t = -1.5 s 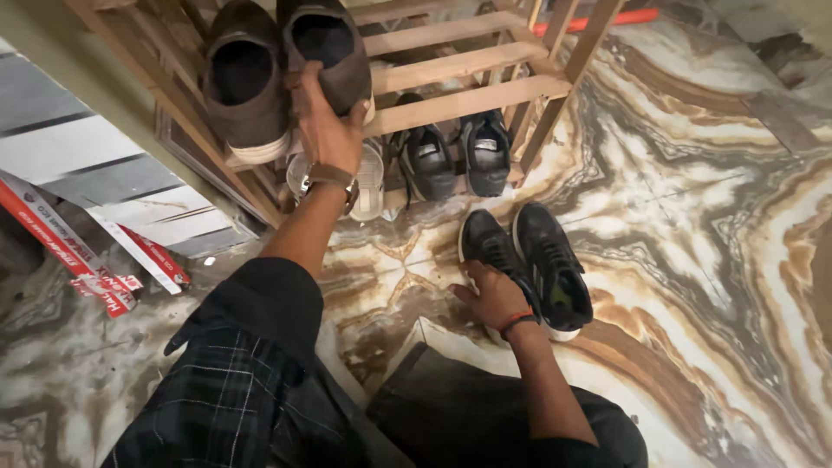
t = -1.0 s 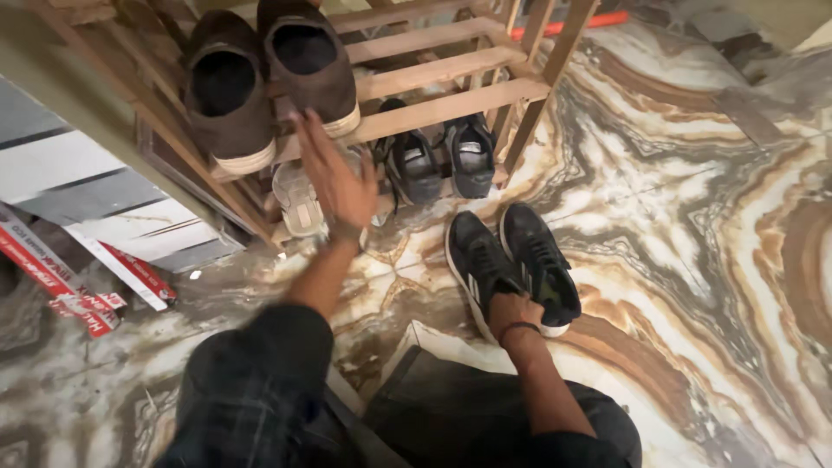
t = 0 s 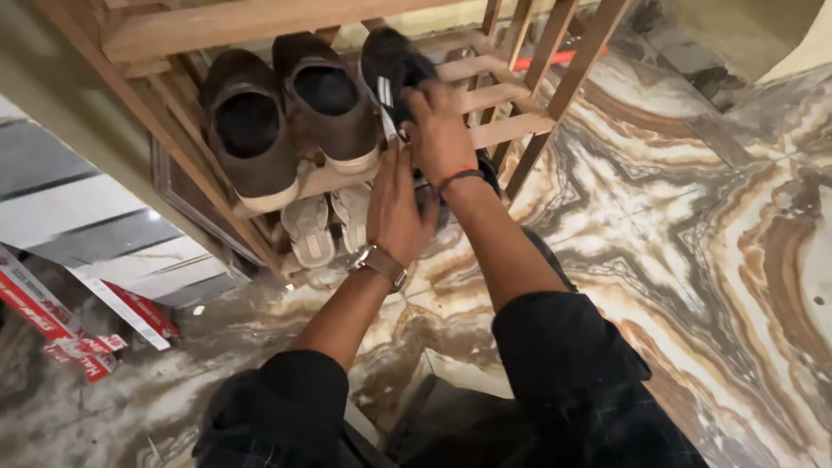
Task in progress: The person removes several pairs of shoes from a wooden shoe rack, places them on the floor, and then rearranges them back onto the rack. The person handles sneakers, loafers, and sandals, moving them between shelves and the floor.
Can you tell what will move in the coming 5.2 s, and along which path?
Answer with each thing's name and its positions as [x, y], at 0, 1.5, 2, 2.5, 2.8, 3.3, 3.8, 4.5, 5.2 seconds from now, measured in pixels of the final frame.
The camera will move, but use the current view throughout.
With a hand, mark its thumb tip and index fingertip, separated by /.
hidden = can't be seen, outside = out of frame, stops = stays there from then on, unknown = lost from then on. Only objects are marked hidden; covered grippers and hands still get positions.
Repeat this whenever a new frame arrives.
black sneaker with white stripes and white sole: [397, 81] [423, 98] stops
black sneaker with white stripes and white sole: [546, 256] [540, 120] [492, 82] [501, 86] stops
beige flip-flop sandal: [308, 230] [308, 230] [308, 230] [308, 230] [308, 230] [308, 230] [318, 226] [350, 261] [359, 281]
left hand: [435, 198]/[404, 144] [429, 215]/[432, 155] [430, 217]/[430, 157] [431, 219]/[435, 159] [430, 219]/[424, 160] [373, 291]/[349, 267] [351, 275]/[343, 258] [397, 318]/[395, 307] [358, 283]/[340, 269]
right hand: [408, 121]/[413, 87] [590, 182]/[580, 162] [535, 96]/[527, 98] [504, 247]/[497, 246] [490, 286]/[486, 286] [459, 325]/[461, 318] [455, 338]/[455, 336] [437, 313]/[430, 323] [429, 342]/[428, 339]

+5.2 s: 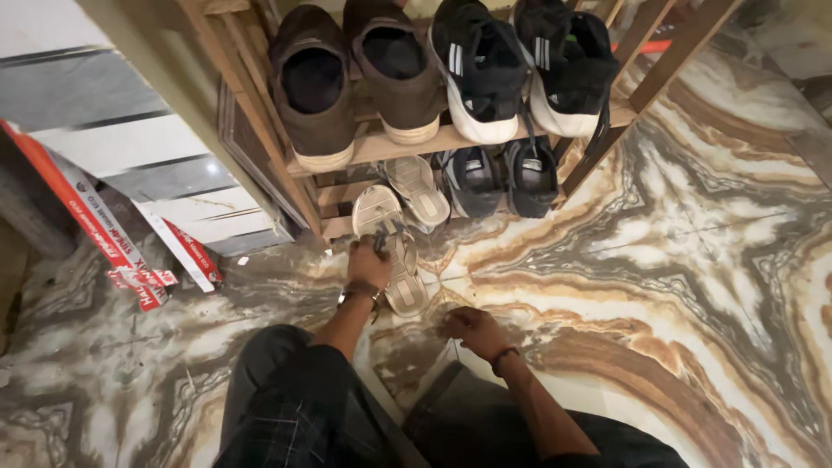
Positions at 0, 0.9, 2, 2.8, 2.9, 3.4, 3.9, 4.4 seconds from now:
brown loafer: [313, 88] [313, 88] [313, 88] [313, 88] [313, 88] [313, 88] [320, 66] [339, 109]
beige flip-flop sandal: [390, 250] [539, 313] [513, 329] [521, 347] [518, 345] [524, 339] [538, 301] [549, 319]
beige flip-flop sandal: [417, 190] [417, 190] [416, 190] [478, 245] [497, 251] [555, 289] [577, 286] [577, 286]
left hand: [389, 252]/[373, 235] [452, 252]/[450, 250] [431, 218]/[399, 203] [495, 250]/[468, 241] [515, 262]/[494, 268] [536, 280]/[531, 277] [366, 140]/[350, 101] [398, 173]/[390, 155]
right hand: [451, 322]/[450, 319] [548, 299]/[539, 294] [502, 330]/[495, 312] [522, 325]/[517, 327] [525, 328]/[525, 327] [539, 313]/[539, 310] [535, 287]/[536, 282] [486, 279]/[489, 272]

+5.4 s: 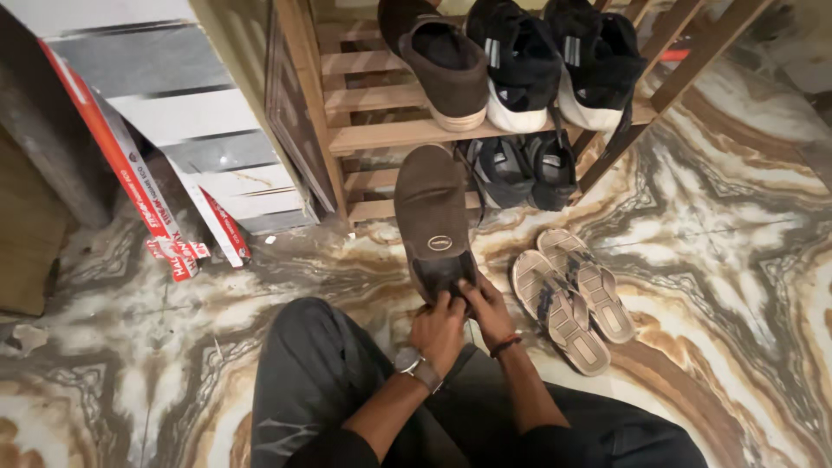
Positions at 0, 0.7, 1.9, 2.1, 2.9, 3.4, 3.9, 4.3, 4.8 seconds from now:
brown loafer: [434, 224] [417, 196] [369, 174] stops
brown loafer: [438, 61] [438, 61] [438, 61] [436, 48] [453, 156] [453, 238] [431, 176] [424, 169] [414, 163]
left hand: [458, 319]/[459, 305] [426, 257]/[427, 243] [475, 119]/[452, 65] [483, 96]/[469, 56] [461, 254]/[457, 242] [452, 322]/[459, 313] [433, 230]/[438, 205] [435, 199]/[428, 188] [494, 189]/[487, 165]
right hand: [469, 285]/[461, 277] [458, 315]/[468, 307] [445, 330]/[465, 294] [448, 332]/[467, 294] [441, 323]/[461, 277] [449, 326]/[453, 304] [433, 319]/[463, 284] stops

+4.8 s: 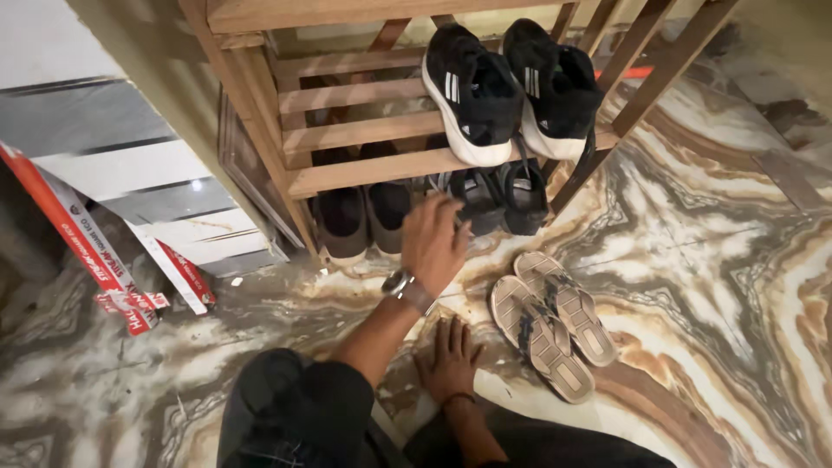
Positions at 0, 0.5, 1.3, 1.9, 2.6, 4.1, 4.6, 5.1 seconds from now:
dark grey sneaker with white side panel: [477, 199] [477, 199] [460, 241] [425, 236] [301, 100] stops
dark grey sneaker with white side panel: [523, 196] [523, 196] [523, 196] [523, 196] [523, 196] [491, 280] [454, 200] [370, 95]
left hand: [467, 226]/[458, 202] [450, 296]/[438, 272] [437, 364]/[430, 356] [439, 364]/[436, 357] [445, 370]/[441, 364] stops
right hand: [415, 355]/[444, 319] [450, 297]/[475, 270] [476, 283]/[494, 282] [460, 340]/[491, 339] [313, 134]/[331, 117] [527, 310]/[546, 303] [508, 287]/[538, 279] [364, 147]/[390, 95]

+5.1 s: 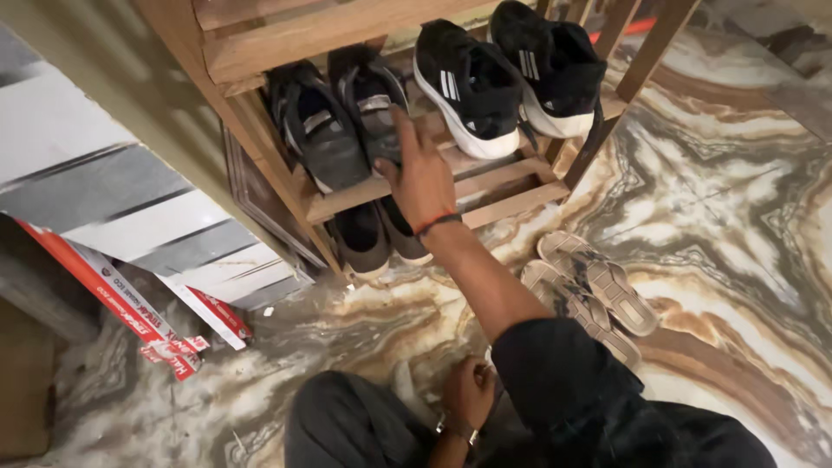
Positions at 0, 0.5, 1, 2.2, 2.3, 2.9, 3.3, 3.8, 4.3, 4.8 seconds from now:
black sneaker with white stripes and white sole: [468, 90] [468, 90] [468, 90] [468, 90] [460, 86] [482, 172] [496, 232] [490, 233] [465, 195] [466, 185]
left hand: [491, 368]/[484, 366] [489, 368]/[485, 365] [496, 365]/[489, 363] [496, 367]/[489, 366] [497, 368]/[489, 367] [492, 359]/[481, 346] [522, 323]/[520, 283] [511, 301]/[501, 283] [481, 226]/[466, 207] [490, 213]/[467, 182]
right hand: [381, 161]/[399, 106] [366, 174]/[387, 122] [389, 172]/[425, 105] [466, 119]/[506, 63] [471, 128]/[506, 80] [522, 252]/[550, 230] [530, 322]/[551, 319] [525, 316]/[544, 295] [489, 383]/[496, 332] [488, 385]/[494, 333]

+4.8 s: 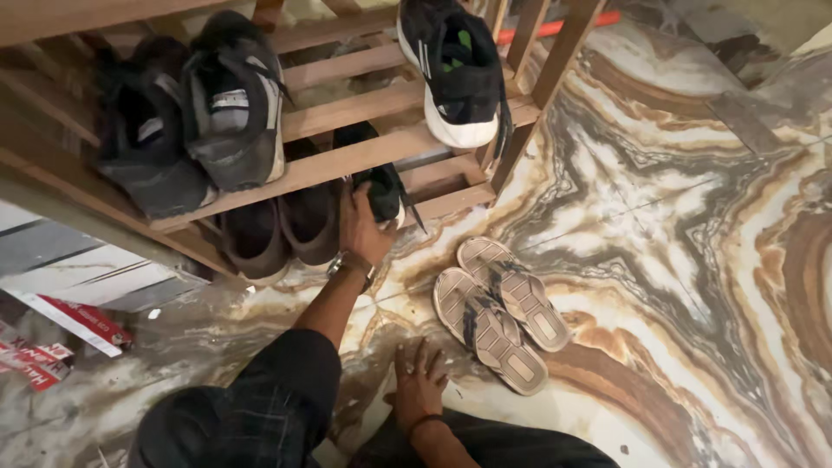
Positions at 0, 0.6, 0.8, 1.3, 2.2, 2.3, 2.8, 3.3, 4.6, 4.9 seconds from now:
black sneaker with white stripes and white sole: [452, 72] [458, 69] [464, 70] [524, 255] [437, 161] [439, 166] [377, 206] stops
left hand: [394, 220]/[368, 185] [486, 122]/[456, 68] [493, 122]/[460, 95] [520, 323]/[488, 306] [443, 198]/[422, 182] [444, 203]/[428, 182] [381, 321]/[364, 310] [384, 317]/[365, 296] [420, 375]/[411, 364] [419, 379]/[413, 369]
right hand: [386, 401]/[399, 345] [385, 394]/[399, 339] [385, 397]/[400, 341] [384, 391]/[399, 346] [388, 397]/[402, 341] [389, 397]/[402, 343] [381, 371]/[391, 332] [387, 321]/[403, 293] [445, 242]/[469, 214] [462, 348]/[479, 312]

